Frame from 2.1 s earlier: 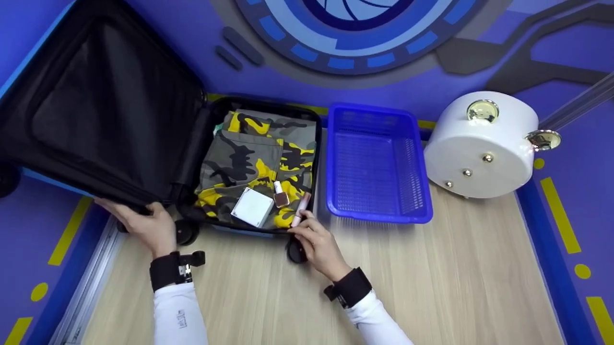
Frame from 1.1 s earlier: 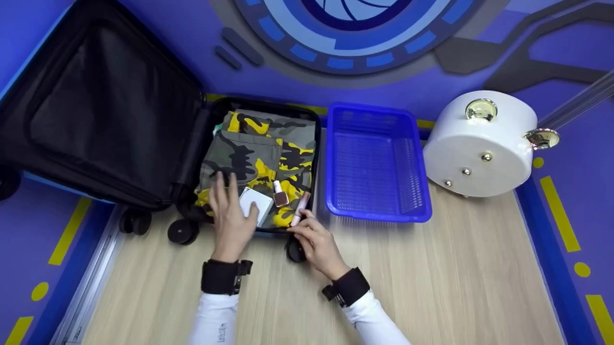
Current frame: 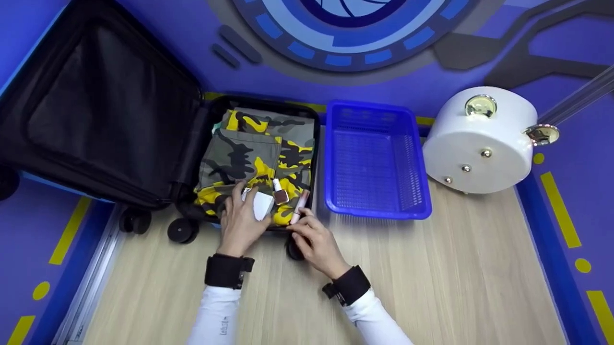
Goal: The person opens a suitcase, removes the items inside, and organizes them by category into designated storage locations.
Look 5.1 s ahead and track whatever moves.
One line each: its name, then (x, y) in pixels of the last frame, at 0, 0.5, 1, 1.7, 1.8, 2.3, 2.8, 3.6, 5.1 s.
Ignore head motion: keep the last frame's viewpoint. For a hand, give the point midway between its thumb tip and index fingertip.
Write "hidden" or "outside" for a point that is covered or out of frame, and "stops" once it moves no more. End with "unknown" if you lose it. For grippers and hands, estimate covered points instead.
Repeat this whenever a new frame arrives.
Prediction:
yellow and gray camouflage garment: (260, 164) (260, 164) (260, 164) (261, 164) (261, 164) (260, 163) (261, 163) (260, 162) (251, 152)
blue plastic basket: (376, 161) (376, 161) (376, 161) (376, 161) (376, 161) (369, 179) stops
left hand: (268, 203) (240, 179) (224, 162) (226, 165) (226, 165) (226, 165) (227, 166) (233, 174) (220, 159)
right hand: (295, 234) (297, 208) (304, 169) (316, 176) (323, 184) (317, 216) (309, 159) (301, 154) (285, 150)

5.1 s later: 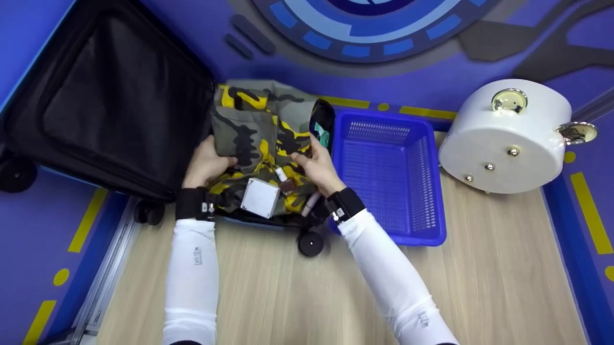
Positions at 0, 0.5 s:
yellow and gray camouflage garment: (264, 147) (259, 112)
left hand: (233, 153) (221, 128)
right hand: (299, 144) (306, 128)

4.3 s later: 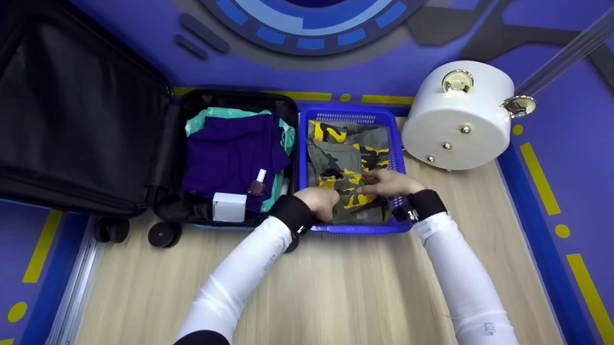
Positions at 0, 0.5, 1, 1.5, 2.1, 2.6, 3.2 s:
purple garment: (235, 158) (235, 158) (235, 158) (234, 157) (236, 156) (237, 154) (236, 127)
left hand: (330, 217) (306, 162) (214, 151) (206, 159) (208, 155) (217, 155) (205, 131)
right hand: (362, 185) (335, 152) (280, 144) (268, 156) (260, 160) (261, 160) (267, 136)

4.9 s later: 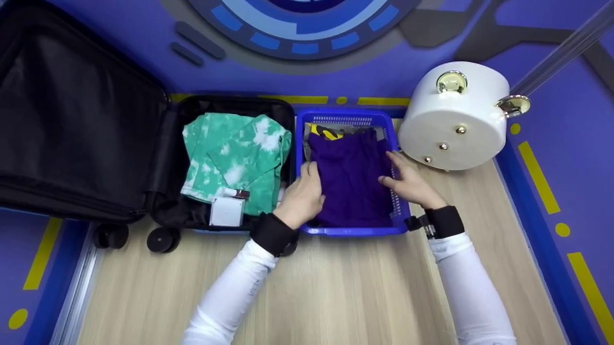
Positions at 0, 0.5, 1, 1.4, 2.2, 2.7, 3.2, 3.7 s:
green tie-dye garment: (237, 159) (237, 159) (237, 159) (237, 159) (234, 162) (234, 160) (232, 155) (225, 115)
left hand: (324, 183) (326, 206) (325, 212) (326, 180) (209, 156) (206, 167) (213, 164) (205, 132)
right hand: (386, 168) (366, 187) (358, 193) (353, 172) (271, 153) (266, 161) (266, 157) (271, 137)

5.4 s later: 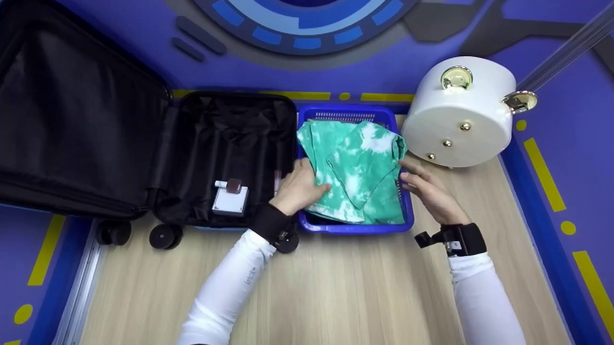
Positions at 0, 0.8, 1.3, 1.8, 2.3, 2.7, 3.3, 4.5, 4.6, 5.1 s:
green tie-dye garment: (354, 171) (352, 172) (353, 172) (352, 169) (351, 171) (354, 172) (349, 173) (344, 151) stops
blue plastic basket: (354, 172) (354, 172) (354, 172) (354, 172) (354, 172) (354, 172) (354, 172) (352, 164) (352, 159) (350, 144)
left hand: (322, 174) (328, 160) (326, 160) (328, 177) (328, 221) (330, 226) (329, 213) (304, 239) (303, 238) unknown
right hand: (403, 171) (373, 164) (371, 161) (383, 173) (377, 205) (371, 209) (371, 211) (343, 221) (342, 216) (340, 197)

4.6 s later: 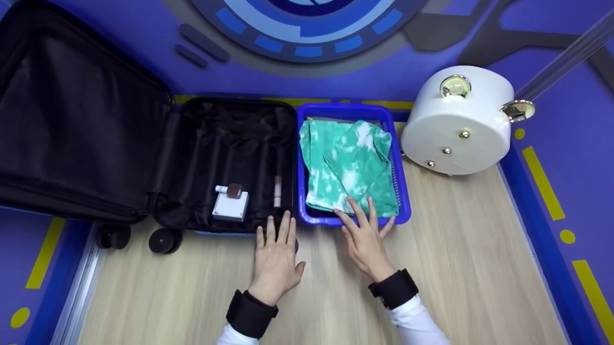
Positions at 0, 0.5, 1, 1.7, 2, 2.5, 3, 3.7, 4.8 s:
blue plastic basket: (352, 166) (350, 151) stops
white cosmetics organizer with gold ears: (459, 121) (459, 121) (459, 121) (459, 121) (457, 121) (459, 124) (475, 163) (482, 218) (483, 222)
right hand: (342, 222) (340, 203) (380, 190) (517, 110) (524, 103) (515, 110) (534, 157) (534, 228) (494, 216)

